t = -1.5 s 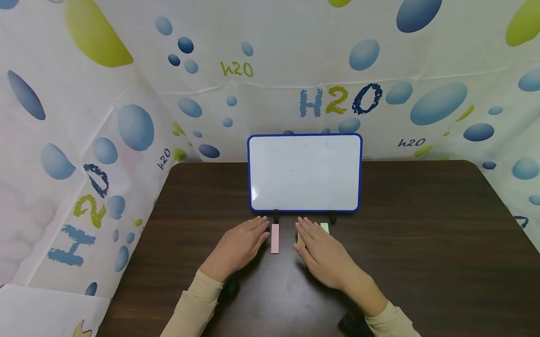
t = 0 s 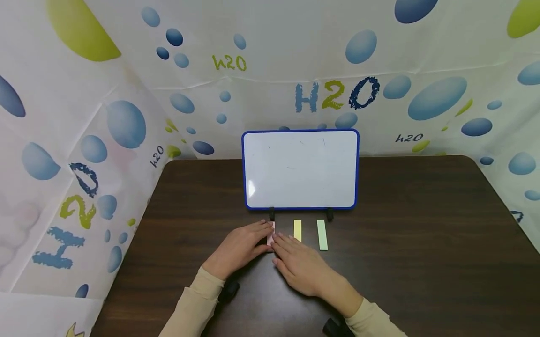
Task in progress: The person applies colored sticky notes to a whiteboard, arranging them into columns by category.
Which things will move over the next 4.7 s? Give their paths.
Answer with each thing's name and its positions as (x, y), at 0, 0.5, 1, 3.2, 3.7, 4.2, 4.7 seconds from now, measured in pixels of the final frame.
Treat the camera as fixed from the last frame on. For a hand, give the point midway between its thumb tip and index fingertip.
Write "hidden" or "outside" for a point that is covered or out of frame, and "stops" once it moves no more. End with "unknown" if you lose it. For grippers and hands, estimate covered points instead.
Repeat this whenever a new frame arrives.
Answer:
pink sticky note: (271, 236) (272, 235) (273, 234) (273, 233) (273, 230) (270, 223) (267, 220)
left hand: (267, 237) (267, 233) (269, 231) (270, 231) (267, 227) (265, 220) (262, 218)

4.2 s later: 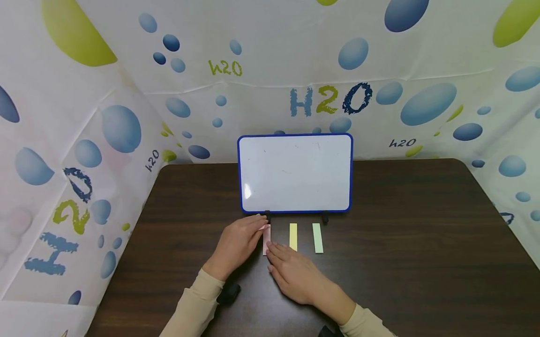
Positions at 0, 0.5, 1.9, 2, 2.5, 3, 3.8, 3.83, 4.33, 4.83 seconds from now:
pink sticky note: (265, 227) (262, 224) (250, 194) (251, 191) (252, 183) (251, 177) (250, 162) (251, 161) (251, 157) (251, 156)
left hand: (260, 224) (257, 222) (247, 189) (247, 185) (250, 176) (247, 170) (247, 156) (246, 156) (246, 151) (247, 149)

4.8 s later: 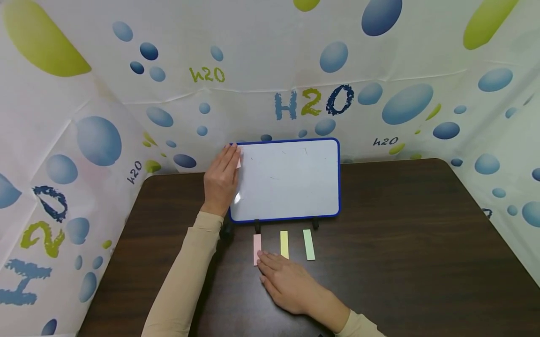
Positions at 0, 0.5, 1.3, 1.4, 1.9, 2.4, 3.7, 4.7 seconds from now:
left hand: (234, 155) (236, 159) (236, 162) (236, 162) (239, 163) stops
right hand: (252, 270) (251, 271) (251, 271) (251, 271) (252, 270) (251, 267) (303, 197) (310, 194)

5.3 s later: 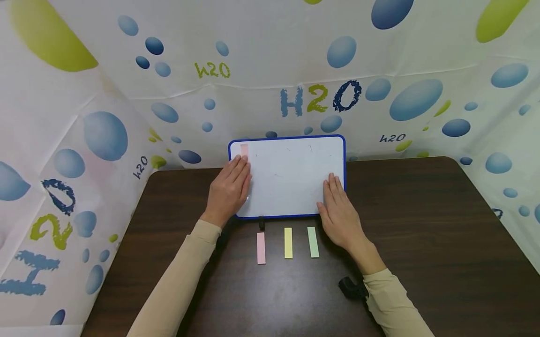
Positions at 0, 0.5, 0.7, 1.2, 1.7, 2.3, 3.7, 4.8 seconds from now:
left hand: (245, 171) (245, 173) (245, 175) (245, 178) (246, 178) (244, 177) (238, 193) (254, 236)

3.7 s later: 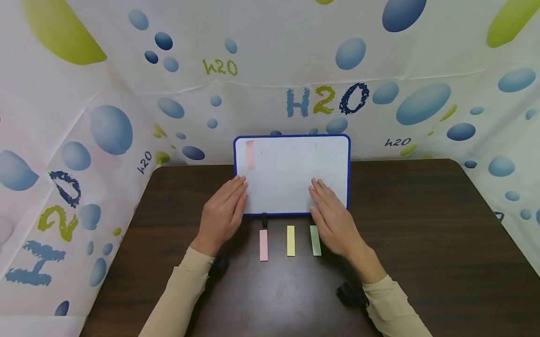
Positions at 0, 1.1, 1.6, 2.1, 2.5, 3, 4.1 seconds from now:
left hand: (242, 191) (257, 235) (258, 245) (259, 248) (258, 246) (260, 244) (258, 241)
right hand: (304, 199) (270, 235) (261, 249) stops

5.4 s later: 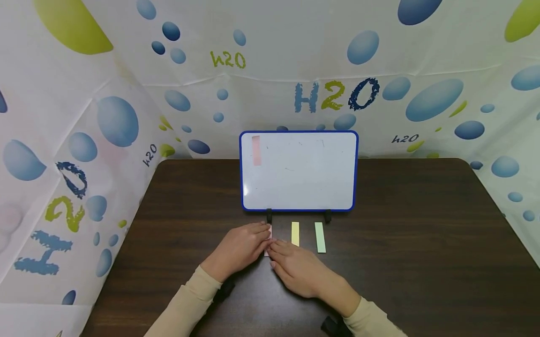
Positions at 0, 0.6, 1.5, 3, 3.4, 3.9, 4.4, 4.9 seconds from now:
pink sticky note: (269, 237) (270, 236) (269, 231) (262, 217) (262, 214) (257, 211) (257, 204) (256, 200)
left hand: (265, 237) (265, 235) (261, 229) (258, 218) (256, 216) (252, 209) (252, 201) (251, 198)

